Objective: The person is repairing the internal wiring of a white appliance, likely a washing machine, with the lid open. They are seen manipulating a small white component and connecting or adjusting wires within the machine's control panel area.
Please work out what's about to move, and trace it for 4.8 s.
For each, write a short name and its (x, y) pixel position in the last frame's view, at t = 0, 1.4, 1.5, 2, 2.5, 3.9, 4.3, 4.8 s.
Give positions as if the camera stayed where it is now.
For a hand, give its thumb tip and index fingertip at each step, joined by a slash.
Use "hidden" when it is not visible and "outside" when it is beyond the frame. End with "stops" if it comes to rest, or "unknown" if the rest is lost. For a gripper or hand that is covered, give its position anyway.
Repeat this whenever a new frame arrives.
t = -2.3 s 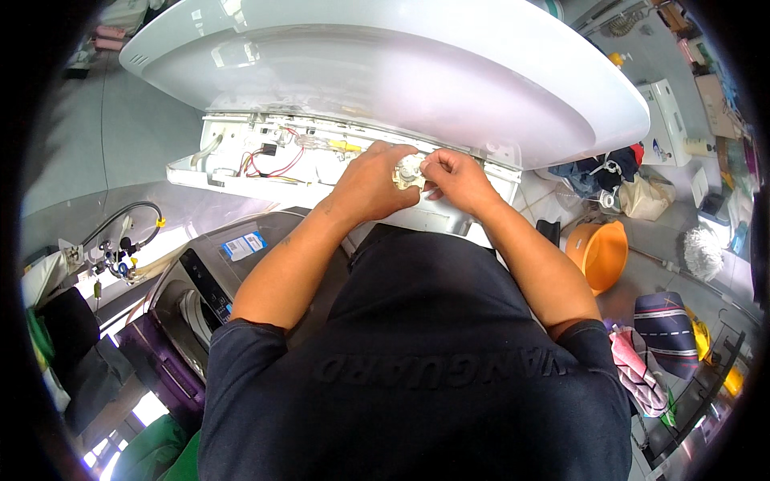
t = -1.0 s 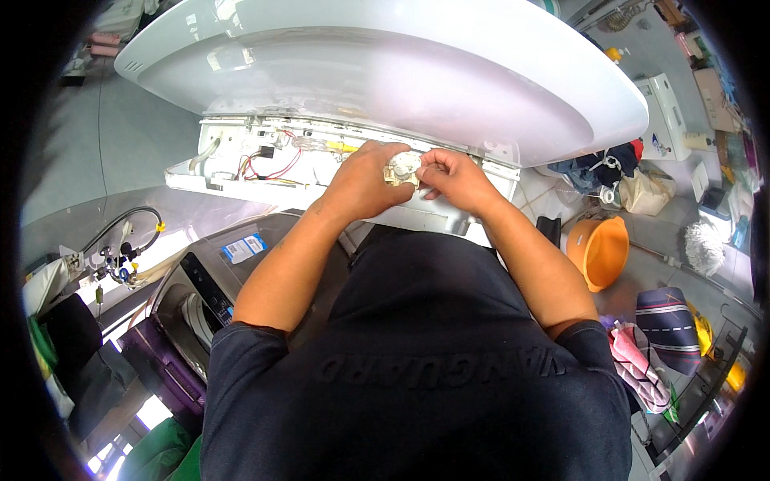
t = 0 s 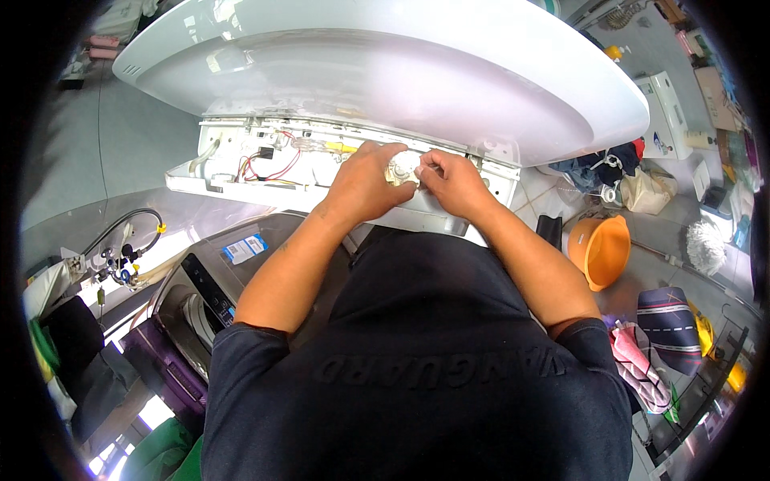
left hand: (408, 184)/(401, 146) (412, 176)/(405, 159) (412, 174)/(407, 158) (365, 130)/(373, 131) (397, 162)/(389, 149) (406, 176)/(400, 163) stops
right hand: (417, 169)/(421, 171) (421, 166)/(421, 173) (421, 166)/(421, 173) (422, 166)/(422, 171) (422, 165)/(423, 167) (421, 171)/(424, 173) (420, 170)/(423, 173) (428, 157)/(417, 166)

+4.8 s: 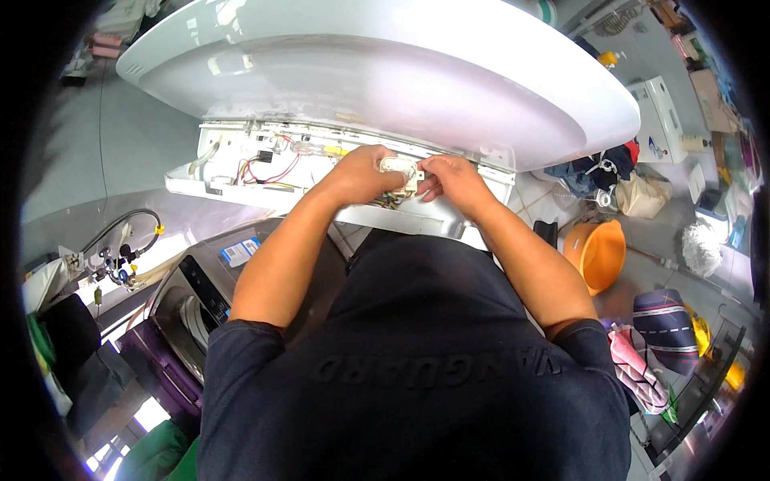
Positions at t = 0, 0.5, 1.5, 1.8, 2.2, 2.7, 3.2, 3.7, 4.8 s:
right hand: (425, 162)/(414, 171) (426, 158)/(416, 169) (419, 168)/(415, 161) (417, 176)/(414, 161) stops

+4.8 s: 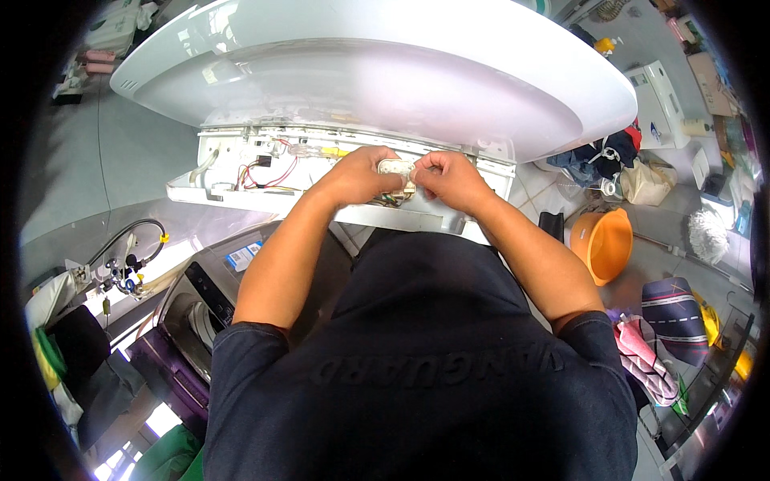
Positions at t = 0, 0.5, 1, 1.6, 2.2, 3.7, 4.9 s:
small white plastic cam piece: hidden hidden hidden hidden hidden (359, 145) (382, 162)
left hand: (401, 184)/(398, 172) (401, 184)/(399, 173) (401, 186)/(399, 174) (399, 185)/(399, 167) (397, 185)/(401, 164) (357, 146)/(364, 141) (379, 170)/(390, 156)
right hand: (412, 176)/(416, 179) (419, 160)/(415, 165) (419, 157)/(412, 164) (409, 154)/(409, 170) stops

